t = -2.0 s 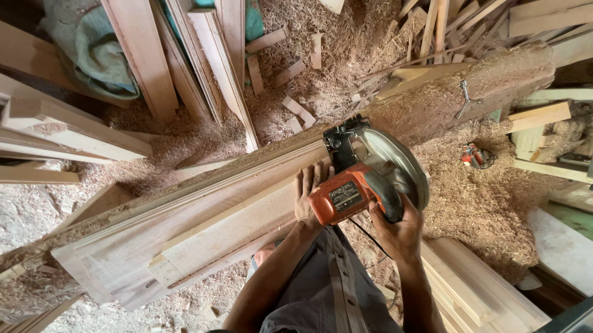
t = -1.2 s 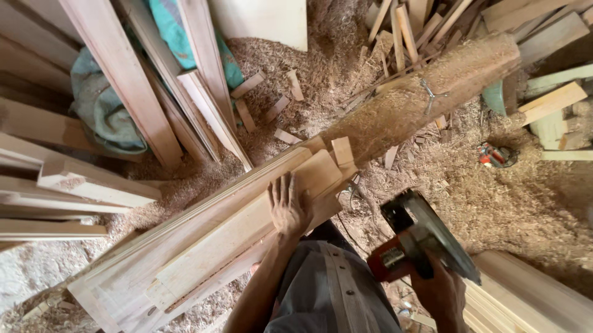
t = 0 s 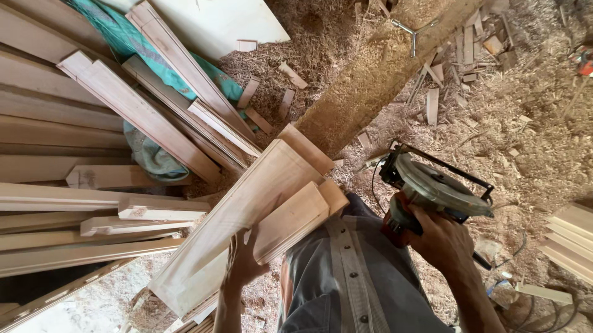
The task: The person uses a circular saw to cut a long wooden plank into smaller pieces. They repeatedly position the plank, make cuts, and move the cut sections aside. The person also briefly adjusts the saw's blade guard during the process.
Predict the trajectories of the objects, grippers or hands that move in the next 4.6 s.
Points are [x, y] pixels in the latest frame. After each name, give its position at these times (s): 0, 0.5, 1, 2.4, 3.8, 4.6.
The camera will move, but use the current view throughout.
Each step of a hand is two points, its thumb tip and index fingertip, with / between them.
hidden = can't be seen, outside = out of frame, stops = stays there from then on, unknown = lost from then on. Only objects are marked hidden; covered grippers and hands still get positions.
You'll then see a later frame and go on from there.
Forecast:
orange circular saw: [431, 192] [436, 195] [425, 200] [325, 172] [309, 166] [286, 159]
pale grooved wooden plank: [269, 236] [244, 216] [252, 224] [264, 233] [263, 237] [258, 238]
left hand: [267, 267]/[255, 222] [243, 243]/[208, 211] [282, 241]/[241, 212] [318, 177]/[294, 160] [321, 186]/[295, 166] [327, 186]/[314, 166]
right hand: [404, 235]/[409, 204] [415, 231]/[418, 205] [416, 233]/[421, 211] [337, 196]/[338, 186] [321, 189]/[323, 179] [294, 181]/[296, 170]

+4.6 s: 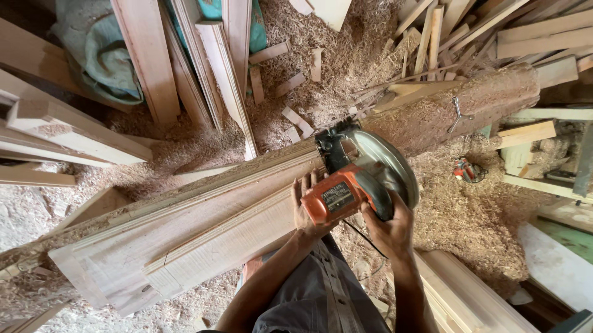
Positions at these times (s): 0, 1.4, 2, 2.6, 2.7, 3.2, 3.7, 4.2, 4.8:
orange circular saw: [361, 178] [423, 253] [427, 247] [424, 242] [431, 248] [402, 237] [376, 210] [376, 207] [374, 202]
pale grooved wooden plank: [246, 227] [264, 230] [154, 299] [263, 222] [265, 223] [277, 229] [258, 228] stops
left hand: [349, 206]/[345, 181] [275, 239]/[258, 220] [175, 313]/[137, 297] [288, 245]/[287, 251] [295, 241]/[281, 229] [334, 204]/[320, 177] [335, 196]/[330, 173] stops
right hand: [363, 204]/[368, 194] [396, 282]/[407, 260] [408, 268]/[412, 251] [406, 268]/[408, 251] [412, 272]/[417, 255] [399, 262]/[405, 250] [382, 240]/[385, 226] [384, 239]/[388, 227] [382, 234]/[386, 224]

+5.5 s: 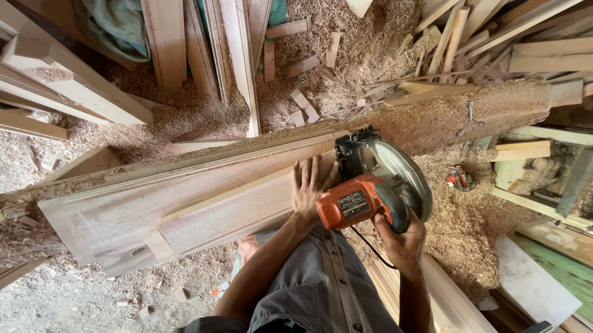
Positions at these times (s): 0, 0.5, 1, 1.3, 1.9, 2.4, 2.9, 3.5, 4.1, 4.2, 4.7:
orange circular saw: [374, 183] [373, 175] [373, 162] [395, 200] [416, 264] [420, 251] [418, 244] [410, 243] [373, 202] [372, 200] [373, 194]
pale grooved wooden plank: [255, 205] [255, 204] [253, 207] [258, 202] [268, 212] [265, 226] [264, 200] [288, 214] [250, 199] stops
left hand: [325, 186]/[337, 160] [339, 195]/[336, 160] [339, 203]/[328, 166] [332, 181]/[326, 157] [383, 156]/[364, 117] [269, 229]/[278, 186] [266, 217]/[247, 166] [334, 187]/[325, 160] [336, 187]/[330, 156] stops
right hand: [379, 216]/[383, 210] [376, 208]/[382, 199] [375, 191]/[382, 181] [398, 233]/[405, 223] [397, 284]/[408, 268] [402, 270]/[405, 254] [401, 267]/[401, 252] [405, 266]/[413, 256] [374, 232]/[377, 221] [374, 230]/[376, 218] [375, 227]/[377, 218]

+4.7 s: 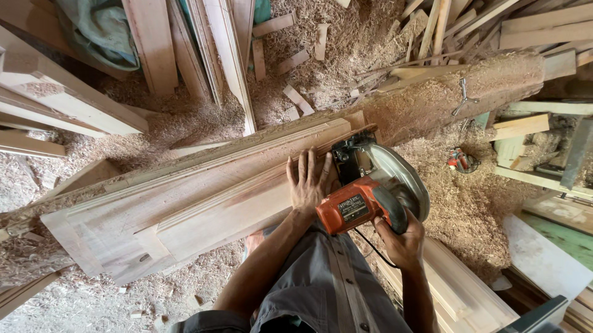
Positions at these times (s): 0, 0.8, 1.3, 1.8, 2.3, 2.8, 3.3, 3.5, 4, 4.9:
orange circular saw: [373, 187] [369, 176] [366, 169] [365, 164] [386, 196] [424, 255] [427, 241] [426, 234] [400, 209] [394, 221]
pale grooved wooden plank: [252, 202] [247, 207] [246, 207] [241, 207] [248, 207] [293, 211] [302, 202] [292, 224] [282, 232] [255, 221]
left hand: [337, 182]/[329, 153] [328, 185]/[328, 155] [338, 189]/[327, 158] [336, 192]/[326, 159] [329, 183]/[317, 156] [327, 181]/[316, 152] [284, 211]/[258, 166] [288, 217]/[254, 196] [282, 221]/[256, 194] [275, 223]/[255, 178]
right hand: [378, 220]/[379, 210] [374, 209]/[377, 201] [369, 201]/[372, 194] [367, 198]/[371, 188] [391, 229]/[399, 216] [408, 272]/[418, 255] [405, 263]/[412, 243] [407, 256]/[413, 236] [393, 226]/[394, 210] [390, 211]/[397, 190]

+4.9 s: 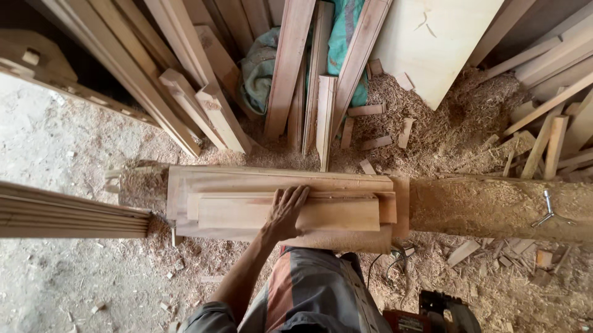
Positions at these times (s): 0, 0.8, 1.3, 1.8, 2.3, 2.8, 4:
orange circular saw: [435, 316] hidden hidden hidden outside outside [435, 263]
pale grooved wooden plank: [289, 212] [362, 186] [362, 186] [362, 186] [362, 186] hidden hidden
long pale wooden plank: [289, 65] [289, 65] [321, 60] [316, 92] [391, 116] [281, 188] [281, 216]
left hand: [307, 237]/[307, 186] [315, 31]/[307, 30] [328, 31]/[318, 25] [316, 96]/[305, 80] [397, 124]/[389, 102] [313, 221]/[324, 191] [391, 222]/[387, 191]

